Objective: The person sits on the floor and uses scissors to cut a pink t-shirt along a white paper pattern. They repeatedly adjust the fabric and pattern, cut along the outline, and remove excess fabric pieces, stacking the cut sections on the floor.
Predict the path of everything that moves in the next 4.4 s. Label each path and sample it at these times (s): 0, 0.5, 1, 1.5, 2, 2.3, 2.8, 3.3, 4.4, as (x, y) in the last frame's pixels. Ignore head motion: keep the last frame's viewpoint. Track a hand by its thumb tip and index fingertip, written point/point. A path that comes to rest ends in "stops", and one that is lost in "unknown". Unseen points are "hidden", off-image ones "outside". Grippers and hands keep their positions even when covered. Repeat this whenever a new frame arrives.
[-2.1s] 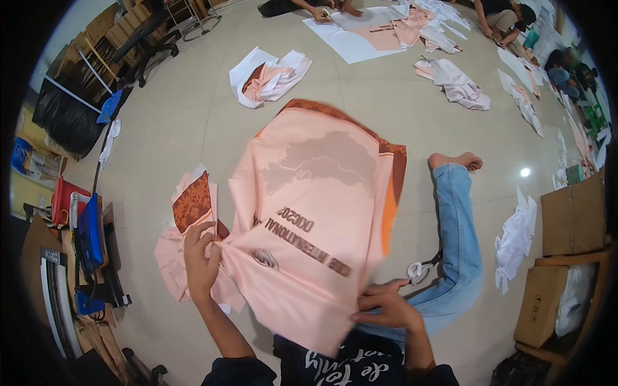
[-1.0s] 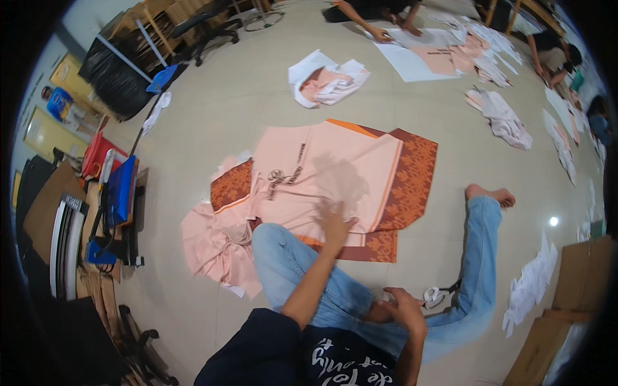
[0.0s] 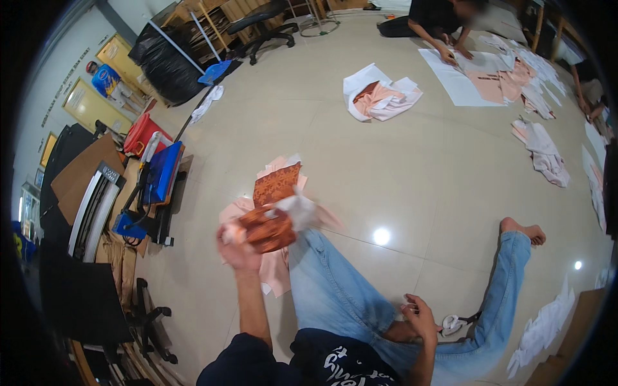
pink shirt panel with printed lettering: (272, 224) (246, 239) stops
pink sleeve panel with brown cuff: (380, 96) (380, 96) (380, 96) (380, 96) (380, 96) (380, 96) (379, 183) (388, 235) (419, 199)
large scissors with white-wrapped handle: (460, 322) (460, 322) (460, 322) (460, 322) (460, 322) (460, 322) (460, 322) (460, 322) (461, 298)
left hand: (224, 223)/(234, 219) (279, 241)/(255, 225) (329, 248)/(295, 226) (325, 249)/(299, 225) (372, 159)/(359, 140) (374, 132)/(361, 120) (377, 240)/(380, 223) (372, 250)/(374, 245) (340, 243)/(342, 225)
right hand: (403, 308)/(408, 297) (399, 302)/(404, 296) (445, 309)/(460, 309) (419, 289)/(436, 281) (381, 258)/(397, 246) (380, 262)/(398, 249) (382, 257)/(399, 243) (376, 285)/(385, 272) (443, 298)/(460, 290)

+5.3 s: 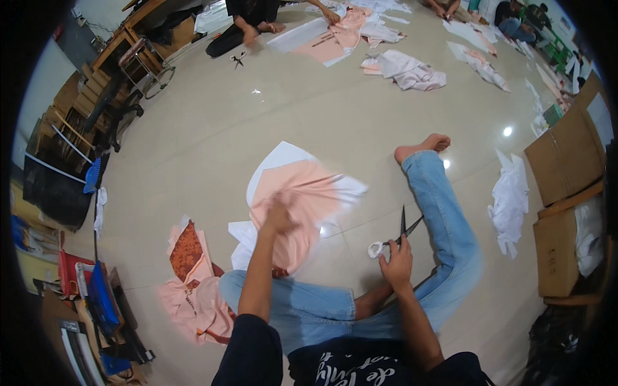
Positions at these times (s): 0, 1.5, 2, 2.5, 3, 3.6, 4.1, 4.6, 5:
pink sleeve panel with brown cuff: (293, 207) (273, 231) (293, 228) (251, 226) (245, 221) (250, 226) (249, 231) stops
large scissors with white-wrapped handle: (400, 238) (394, 234) (392, 235) (392, 236) (386, 235) (364, 236) (349, 249) (348, 263) (346, 256)
left hand: (291, 228)/(287, 205) (285, 267)/(288, 258) (352, 226)/(343, 206) (245, 229)/(223, 217) (295, 178)/(280, 166) (281, 240)/(259, 215) (304, 241)/(283, 208) unknown
right hand: (380, 257)/(391, 240) (383, 253)/(392, 239) (382, 252)/(391, 238) (378, 250)/(396, 243) (372, 254)/(388, 242) (369, 249)/(374, 245) (363, 260)/(367, 269) (362, 279)/(373, 280) (355, 273)/(366, 271)

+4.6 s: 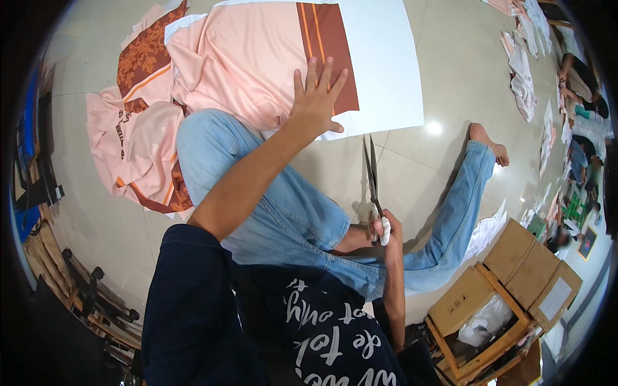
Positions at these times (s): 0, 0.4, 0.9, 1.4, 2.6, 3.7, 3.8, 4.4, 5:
large scissors with white-wrapped handle: (375, 193) (374, 180) (374, 179) (372, 169) (370, 137) (365, 100) (365, 94) (361, 74) (361, 60)
right hand: (374, 219)/(376, 223) (362, 199)/(374, 205) (360, 197)/(375, 207) (358, 188)/(371, 198) (353, 158)/(364, 165) (352, 121)/(362, 131) (351, 112)/(364, 123) (347, 92)/(361, 105) (347, 74)/(362, 90)

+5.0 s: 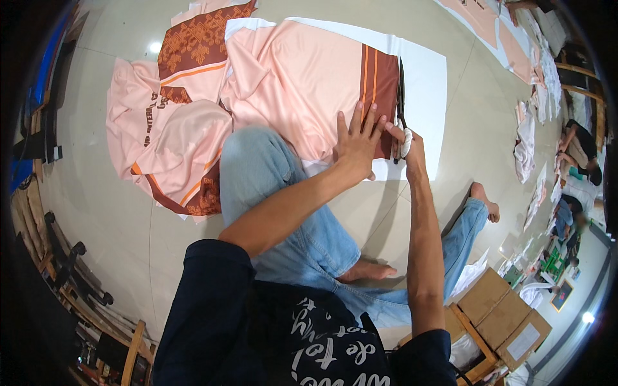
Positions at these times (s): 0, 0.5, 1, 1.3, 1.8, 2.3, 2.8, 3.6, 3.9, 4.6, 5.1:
pink sleeve panel with brown cuff: (315, 94) (313, 92) (311, 93) (312, 93) (312, 91) (311, 91) (310, 90) (317, 90) (317, 90) (329, 88) (399, 144)
large scissors with white-wrapped handle: (402, 114) (399, 119) (401, 113) (401, 108) (402, 98) (405, 86) (436, 103) (417, 221) (416, 218) (420, 223) (419, 223)
white fabric offcut: hidden hidden hidden hidden hidden hidden (417, 121) (396, 171) (388, 205) hidden hidden
left hand: (371, 174)/(382, 115) (372, 130)/(366, 85) (374, 131)/(365, 86) (374, 131)/(365, 86) (375, 133)/(366, 85) (375, 133)/(366, 85) (373, 133)/(363, 83) (389, 192)/(402, 169) (410, 219)/(411, 214) (365, 90)/(350, 60) (426, 189)/(432, 163)
right hand: (387, 124)/(395, 140) (384, 131)/(392, 146) (386, 125)/(392, 140) (384, 122)/(393, 136) (386, 109)/(398, 126) (388, 92)/(401, 110) (419, 120)/(439, 127) (403, 230)/(403, 241) stops

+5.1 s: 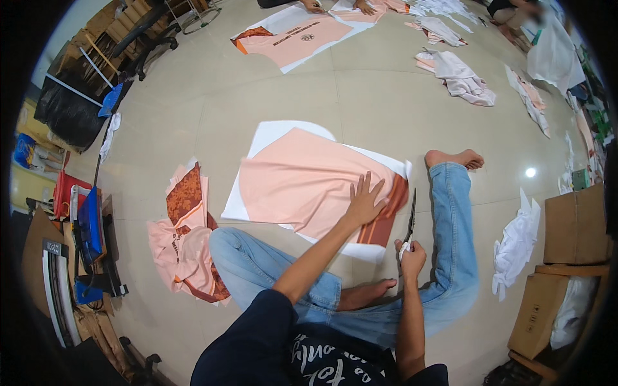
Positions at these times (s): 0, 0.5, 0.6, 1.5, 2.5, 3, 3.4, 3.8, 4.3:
pink sleeve panel with brown cuff: (319, 186) (301, 159) (294, 150) (277, 162) hidden hidden (276, 162) hidden hidden
large scissors with white-wrapped handle: (409, 230) (414, 232) (416, 232) (369, 258) (364, 249) stops
left hand: (384, 199)/(377, 177) (274, 118)/(256, 108) (295, 143)/(277, 123) (325, 217)/(319, 174) unknown
right hand: (398, 241)/(407, 252) (400, 241)/(408, 253) (405, 244)/(412, 256) (362, 270)/(376, 278) (356, 266)/(369, 269) (352, 264)/(366, 268) stops

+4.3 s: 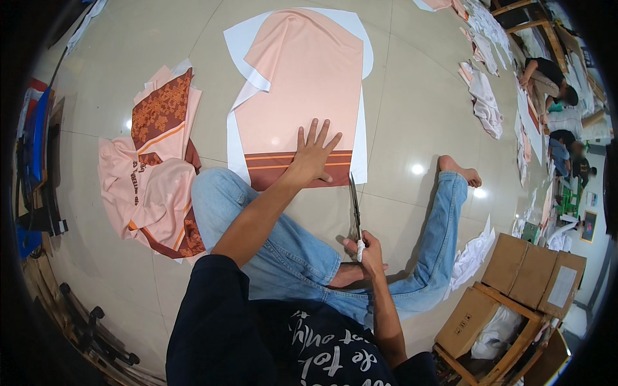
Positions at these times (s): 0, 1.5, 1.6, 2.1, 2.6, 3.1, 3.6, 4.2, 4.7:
large scissors with white-wrapped handle: (358, 224) (351, 224) (348, 226) (348, 217) (346, 210) (348, 199) (349, 187) (356, 172) (356, 161)
right hand: (344, 240)/(355, 246) (336, 239)/(342, 245) (333, 240)/(340, 247) (331, 230)/(339, 239) (329, 222)/(336, 232) (329, 211)/(337, 222) (331, 199)/(341, 212) (338, 183)/(344, 194) (339, 171)/(346, 181)

